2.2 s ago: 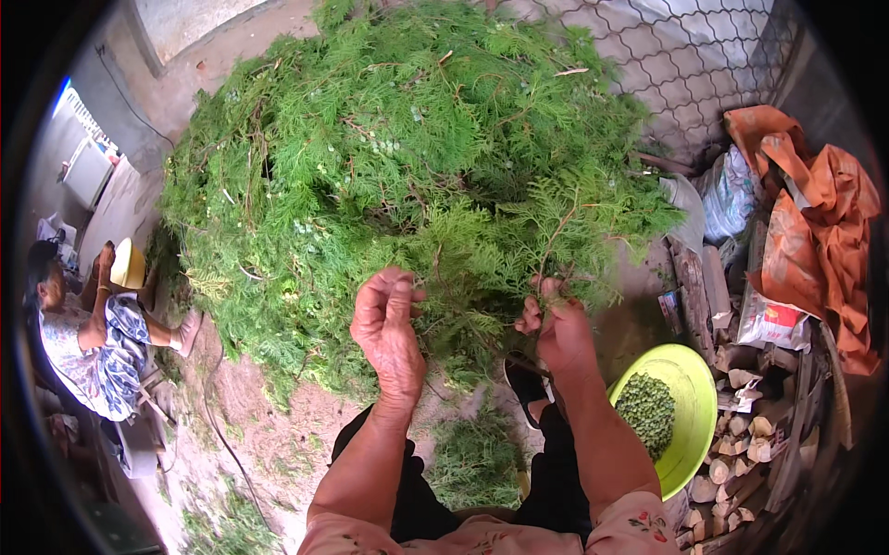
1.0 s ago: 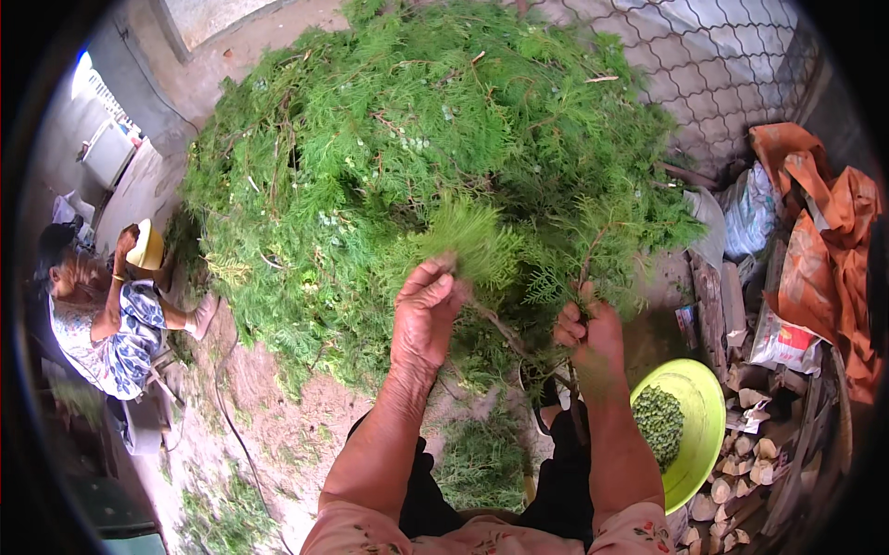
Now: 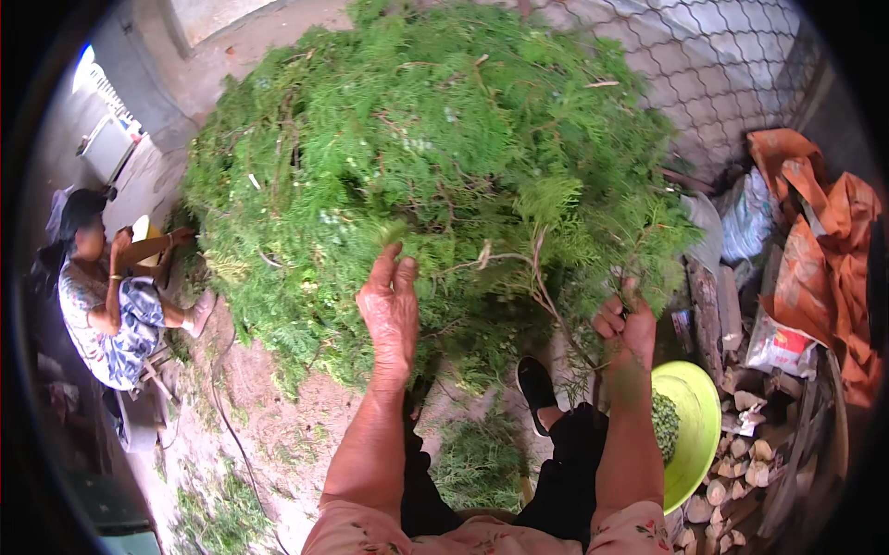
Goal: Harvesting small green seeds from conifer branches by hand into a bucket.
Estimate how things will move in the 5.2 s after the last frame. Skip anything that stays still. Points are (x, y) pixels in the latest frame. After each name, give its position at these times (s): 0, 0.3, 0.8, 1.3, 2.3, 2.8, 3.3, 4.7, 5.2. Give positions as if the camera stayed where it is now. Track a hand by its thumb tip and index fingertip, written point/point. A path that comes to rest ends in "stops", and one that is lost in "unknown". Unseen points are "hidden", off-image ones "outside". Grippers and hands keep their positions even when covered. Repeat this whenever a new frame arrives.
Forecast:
forked green conifer branch: (563, 271) (574, 272) (569, 270) (521, 304) (490, 304) (480, 296) stops
left hand: (411, 268)/(407, 252) (503, 337)/(502, 328) (499, 288)/(509, 292) (446, 264)/(462, 260) (486, 295)/(483, 309) (481, 292)/(483, 303) (493, 303)/(484, 290) (499, 307)/(497, 305) (501, 305)/(496, 302)
right hand: (633, 281)/(625, 289) (637, 277)/(625, 294) (615, 282)/(604, 302) (555, 323)/(556, 306) (498, 309)/(511, 282) (518, 301)/(514, 290) (512, 309)/(521, 296) (513, 296)/(513, 285) (518, 294)/(510, 293)

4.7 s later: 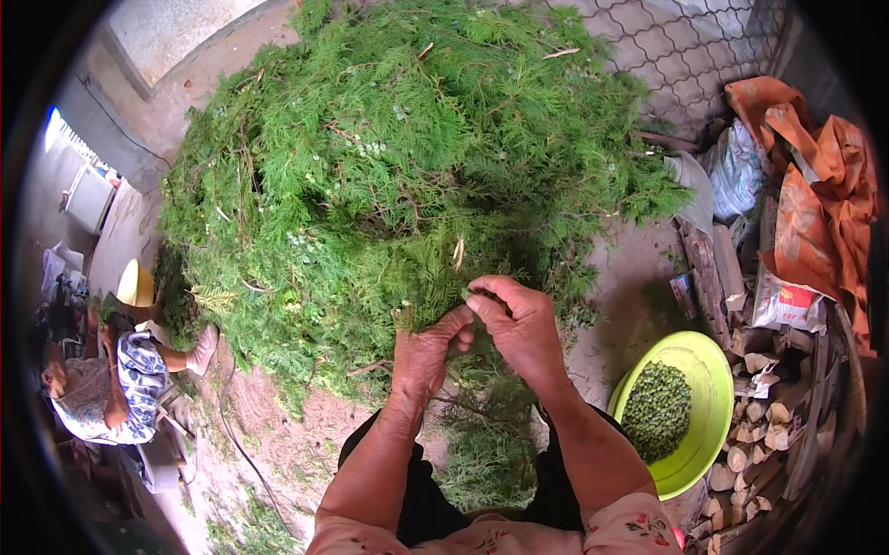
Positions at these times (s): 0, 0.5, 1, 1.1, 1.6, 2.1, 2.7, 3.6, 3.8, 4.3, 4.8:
forked green conifer branch: (442, 305) (440, 305) (438, 304) (441, 302) (445, 304) (449, 308) (467, 365) (486, 511) (483, 509) (484, 507) (509, 504)
left hand: (466, 309)/(465, 306) (466, 307)/(462, 303) (461, 309)/(454, 301) (463, 310)/(450, 293) (455, 312)/(438, 306) (455, 312)/(441, 301) (479, 383)/(464, 354) (486, 527)/(474, 491) (490, 526)/(479, 498) (492, 517)/(482, 497) (484, 510)/(472, 484)
right hand: (476, 296)/(476, 284) (483, 293)/(475, 293) (548, 262)/(530, 259) (552, 264)/(544, 257) (527, 271)/(512, 270) (523, 281)/(507, 271) (547, 343)/(542, 335) (542, 486)/(529, 473) (529, 481)/(528, 470) (564, 474)/(554, 469) (640, 441)/(630, 438)

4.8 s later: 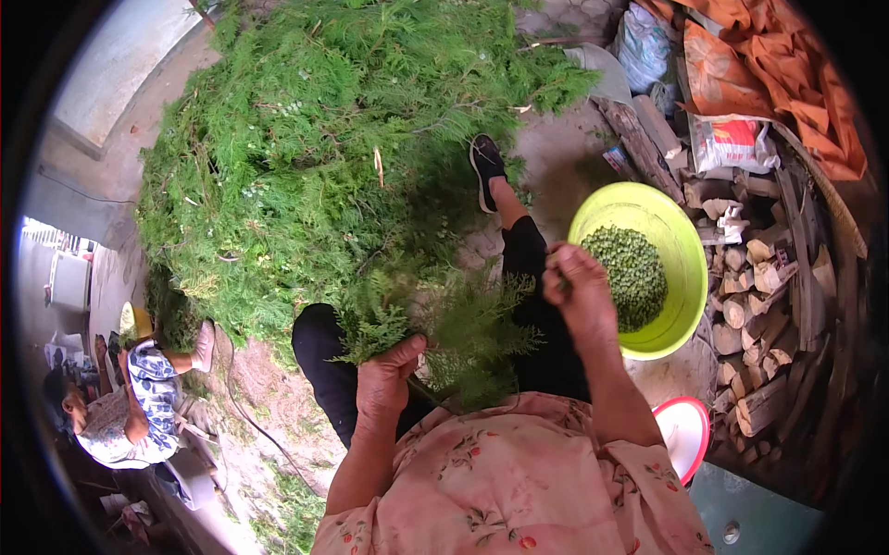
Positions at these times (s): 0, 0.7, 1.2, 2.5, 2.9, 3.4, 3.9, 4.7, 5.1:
forked green conifer branch: (447, 336) (434, 332) (421, 336) (424, 330) (431, 332) (428, 331) (441, 335) stops
left hand: (420, 341)/(408, 322) (411, 342)/(401, 322) (431, 346)/(420, 320) (432, 340)/(415, 308) (427, 350)/(404, 314) (434, 349)/(421, 323) (446, 359)/(440, 346) (437, 349)/(433, 341) (447, 353)/(446, 348)
right hand: (565, 250)/(555, 252) (515, 258)/(506, 252) (422, 289)/(418, 288) (462, 296)/(456, 273) (494, 263)/(487, 252) (458, 316)/(455, 307) (499, 258)/(496, 259) (469, 305)/(466, 294) (472, 301)/(475, 298)

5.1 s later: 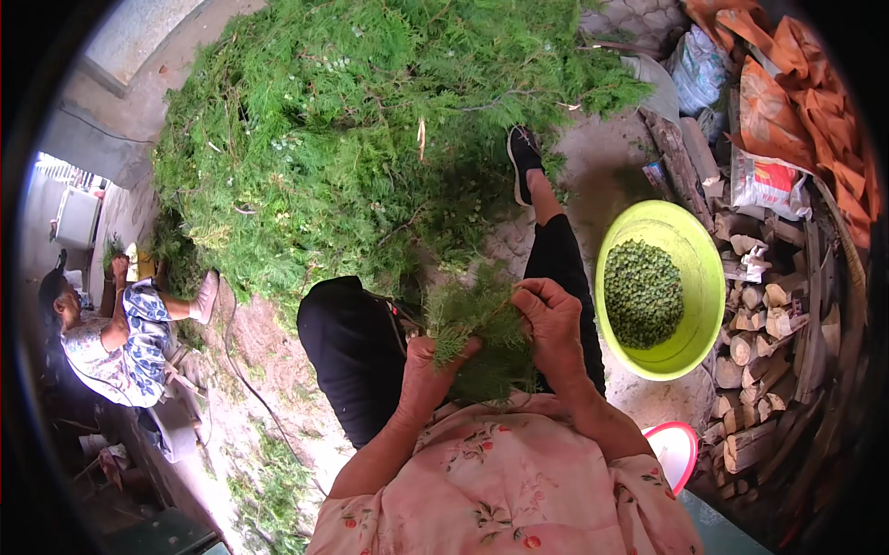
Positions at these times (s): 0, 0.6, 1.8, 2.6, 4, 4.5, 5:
left hand: (474, 346)/(473, 340) (475, 344)/(476, 339) (471, 342)/(473, 341) (466, 345)/(464, 333) (455, 330)/(459, 324) (469, 332)/(467, 321) (470, 336)/(467, 321)
right hand: (511, 297)/(512, 294) (522, 287)/(515, 291) (478, 330)/(479, 320) (514, 304)/(510, 302) (479, 330)/(484, 313) (497, 323)/(495, 324) (689, 290)/(695, 281)

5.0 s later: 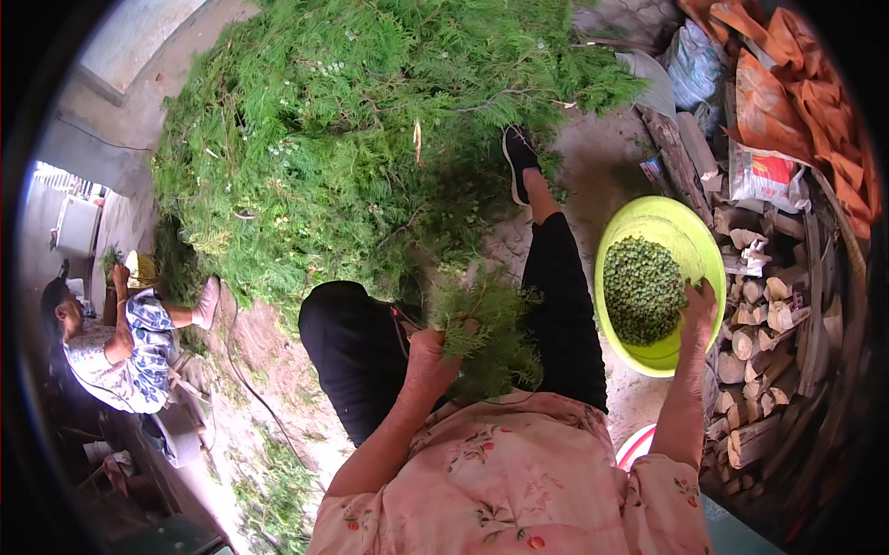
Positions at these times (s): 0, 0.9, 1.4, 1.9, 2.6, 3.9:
forked green conifer branch: (476, 333) (481, 339) (484, 340) (486, 337) (485, 337) (452, 213)
left hand: (469, 336)/(466, 322) (474, 345)/(474, 340) (477, 351)/(477, 342) (476, 351)/(479, 340) (473, 348)/(474, 338) (367, 153)/(388, 156)
right hand: (688, 286)/(695, 277) (545, 302)/(541, 298) (508, 332)/(497, 319) (524, 323)/(526, 312) (506, 344)/(499, 325) (506, 329)/(505, 315)

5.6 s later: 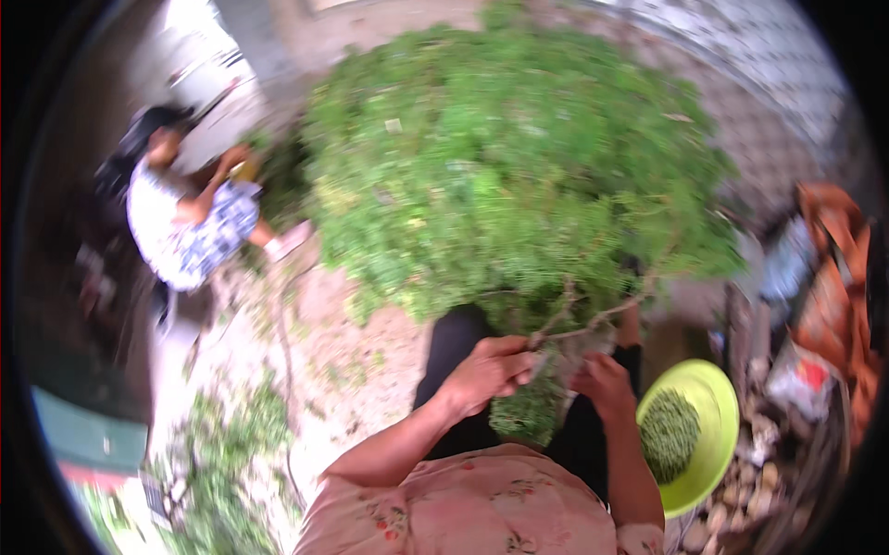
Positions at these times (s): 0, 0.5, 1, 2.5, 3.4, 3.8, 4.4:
small conifer sprig with seeds: hidden hidden hidden (636, 319) (636, 319) (636, 319) (621, 335)
left hand: (532, 355)/(536, 365) (219, 441)/(220, 437) (251, 415)/(255, 412) (626, 289)/(616, 290) (600, 260)/(588, 263) (577, 245)/(569, 248) (573, 249)/(571, 254)
right hand: (593, 362)/(585, 356) (640, 351)/(636, 347) (708, 362)/(705, 356) (580, 476)/(589, 480) (593, 432)/(598, 425) (648, 383)/(650, 373) (607, 363)/(604, 357)

